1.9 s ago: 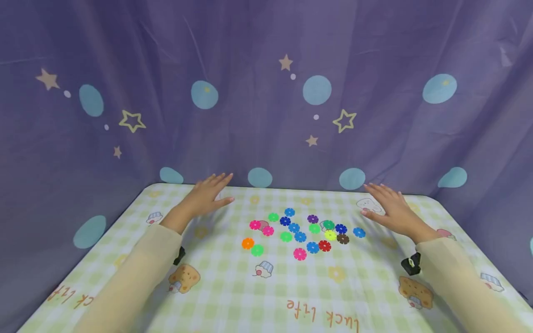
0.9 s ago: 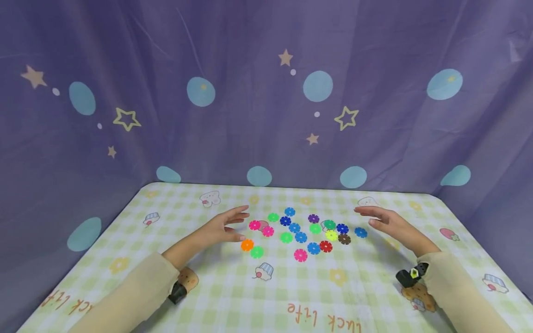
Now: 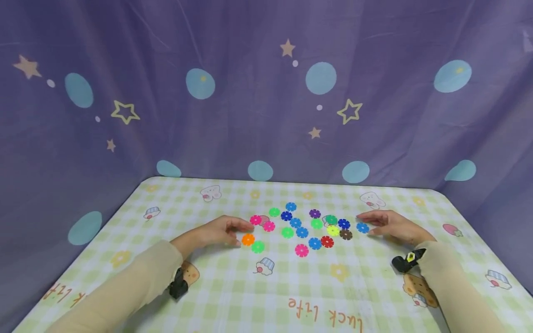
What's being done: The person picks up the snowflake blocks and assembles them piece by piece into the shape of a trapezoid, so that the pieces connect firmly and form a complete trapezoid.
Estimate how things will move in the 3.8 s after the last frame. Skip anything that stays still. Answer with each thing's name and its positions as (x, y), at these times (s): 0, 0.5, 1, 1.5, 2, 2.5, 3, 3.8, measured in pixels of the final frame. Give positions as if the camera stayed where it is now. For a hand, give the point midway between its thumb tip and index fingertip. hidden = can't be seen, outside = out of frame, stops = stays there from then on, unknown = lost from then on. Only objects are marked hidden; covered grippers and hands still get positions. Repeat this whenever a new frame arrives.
orange snowflake block: (248, 240) (248, 240) (247, 241) (246, 242) (247, 240) (247, 236) (265, 217) (293, 206)
blue snowflake block: (362, 228) (362, 228) (363, 228) (365, 228) (366, 227) (365, 224) (348, 210) (321, 203)
left hand: (239, 237) (240, 239) (239, 240) (239, 239) (240, 238) (239, 233) (256, 214) (282, 203)
right hand: (354, 225) (353, 226) (354, 226) (354, 227) (355, 228) (356, 225) (340, 209) (315, 202)

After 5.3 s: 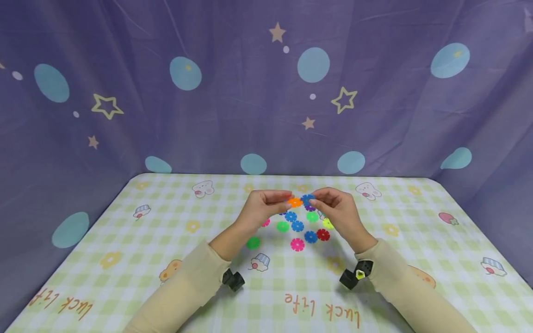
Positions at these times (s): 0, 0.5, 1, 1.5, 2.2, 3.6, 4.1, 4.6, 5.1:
blue snowflake block: (307, 200) (307, 201) (306, 202) (304, 204) (304, 207) (308, 210) stops
left hand: (283, 199) (283, 202) (286, 203) (287, 204) (288, 208) (285, 208) (261, 226) (247, 239) (245, 242)
right hand: (302, 199) (300, 202) (299, 202) (298, 205) (297, 210) (287, 210) stops

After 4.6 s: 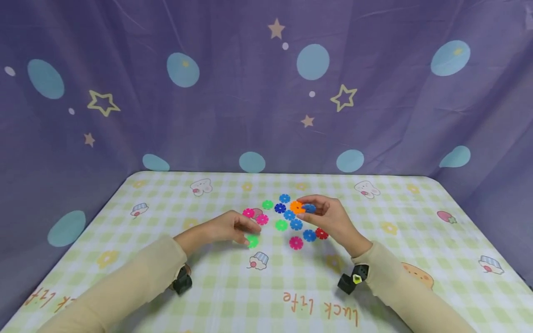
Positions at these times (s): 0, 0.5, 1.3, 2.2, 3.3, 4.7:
green snowflake block: (252, 241) (251, 241) (248, 238) (262, 207) (282, 194) (288, 195)
left hand: (246, 238) (244, 240) (242, 240) (252, 210) (271, 195) (278, 198)

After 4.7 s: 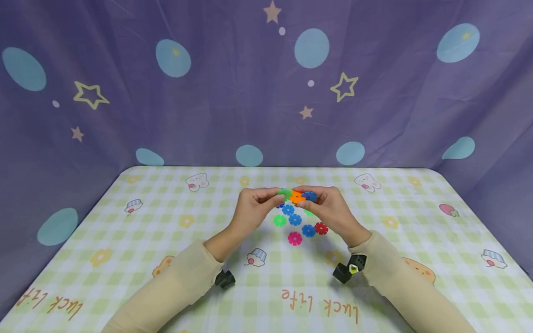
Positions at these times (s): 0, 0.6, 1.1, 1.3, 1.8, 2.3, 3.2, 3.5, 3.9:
orange snowflake block: (297, 197) (298, 196) (298, 196) (299, 200) (304, 202) (302, 204) stops
green snowflake block: (285, 193) (286, 193) (286, 195) (289, 198) (293, 197) (292, 198) stops
left hand: (276, 195) (278, 195) (273, 197) (276, 199) (266, 194) (242, 205) (238, 208) (238, 209) (244, 202)

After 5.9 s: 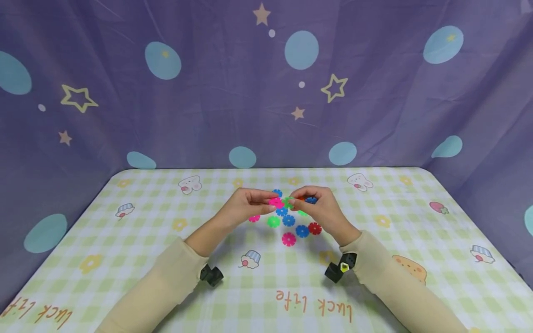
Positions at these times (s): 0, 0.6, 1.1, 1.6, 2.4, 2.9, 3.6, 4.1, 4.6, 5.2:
pink snowflake block: (254, 217) (254, 217) (254, 217) (254, 217) (254, 217) (254, 217) (252, 217) (249, 214) (252, 205) (263, 199)
left hand: (268, 202) (270, 202) (273, 204) (273, 205) (254, 210) (245, 214) (245, 217) (243, 215) (243, 203) (253, 198)

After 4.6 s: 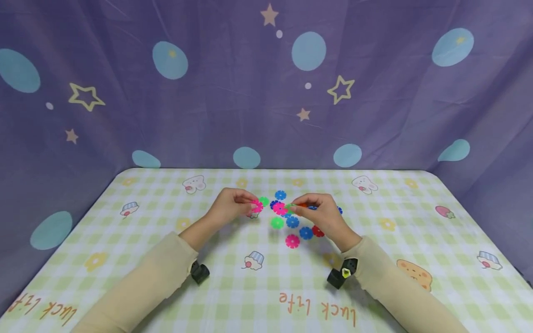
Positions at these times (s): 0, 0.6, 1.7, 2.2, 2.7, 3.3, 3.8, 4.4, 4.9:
blue snowflake block: (313, 207) (317, 205) (318, 206) (319, 204) (319, 204) hidden hidden (319, 226) (318, 226)
pink snowflake block: (257, 206) (269, 201) (275, 202) (278, 202) (277, 201) (274, 207) (279, 209) (281, 200) (281, 197)
left hand: (247, 204) (258, 199) (265, 202) (267, 202) (265, 200) (262, 203) (265, 204) (257, 202) (256, 202)

